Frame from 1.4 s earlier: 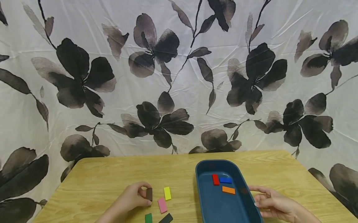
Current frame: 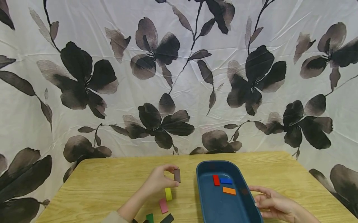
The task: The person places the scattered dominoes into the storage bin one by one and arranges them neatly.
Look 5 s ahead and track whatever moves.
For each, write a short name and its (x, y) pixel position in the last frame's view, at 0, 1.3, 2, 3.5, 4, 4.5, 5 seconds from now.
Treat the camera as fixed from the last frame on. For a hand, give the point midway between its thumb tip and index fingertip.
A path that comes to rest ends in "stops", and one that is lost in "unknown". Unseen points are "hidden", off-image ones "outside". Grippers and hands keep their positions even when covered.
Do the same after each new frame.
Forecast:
brown domino: (177, 175) (204, 173) (225, 170) (237, 202) (236, 200) (234, 203) (234, 203)
left hand: (174, 175) (202, 172) (221, 170) (232, 201) (232, 200) (228, 192) (206, 177)

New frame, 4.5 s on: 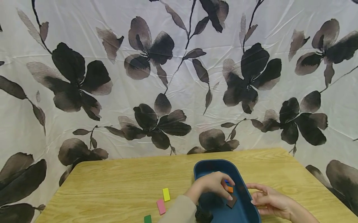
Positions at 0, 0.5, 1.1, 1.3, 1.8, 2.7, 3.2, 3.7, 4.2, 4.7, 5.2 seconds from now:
green domino: (148, 219) (148, 219) (148, 219) (148, 219) (148, 219) (145, 217) (147, 209) (148, 206) (152, 202) (157, 197) (167, 192)
left hand: (226, 191) (203, 177) (163, 187) (150, 198) (142, 215) (145, 220) (145, 211) (146, 208) (149, 203) (154, 198) (164, 191)

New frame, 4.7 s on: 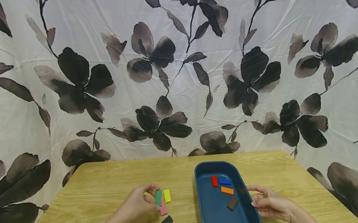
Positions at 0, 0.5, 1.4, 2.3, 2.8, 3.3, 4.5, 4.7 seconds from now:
green domino: (158, 198) (168, 192) (187, 186) (201, 173) (211, 171) (219, 170) (224, 198) (224, 197)
left hand: (156, 198) (166, 192) (184, 185) (198, 172) (207, 170) (214, 169) (219, 197) (219, 197)

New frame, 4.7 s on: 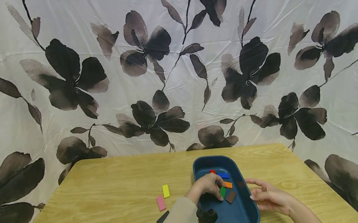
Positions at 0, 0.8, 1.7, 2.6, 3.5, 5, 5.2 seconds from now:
yellow domino: (166, 191) (166, 191) (166, 191) (166, 191) (165, 191) (170, 182) (172, 177)
left hand: (217, 192) (221, 188) (211, 173) (174, 176) (161, 190) (168, 182) (169, 177)

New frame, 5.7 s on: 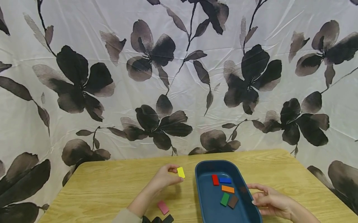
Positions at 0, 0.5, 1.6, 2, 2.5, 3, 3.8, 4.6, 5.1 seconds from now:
yellow domino: (181, 172) (193, 169) (211, 165) (213, 156) (215, 163) (217, 171) (219, 191) stops
left hand: (177, 172) (188, 170) (205, 164) (208, 156) (209, 162) (212, 170) (214, 191) (215, 188) (205, 180)

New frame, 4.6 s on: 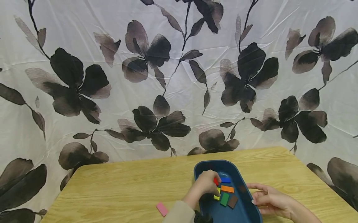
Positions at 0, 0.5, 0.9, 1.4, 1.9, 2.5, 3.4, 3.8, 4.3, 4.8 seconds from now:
pink domino: (162, 209) (162, 209) (162, 209) (162, 209) (162, 209) (159, 205) (159, 202) (161, 195) (164, 192) (168, 185)
left hand: (214, 188) (204, 180) (181, 178) (160, 189) (157, 203) (155, 203) (156, 203) (158, 195) (160, 191) (165, 185)

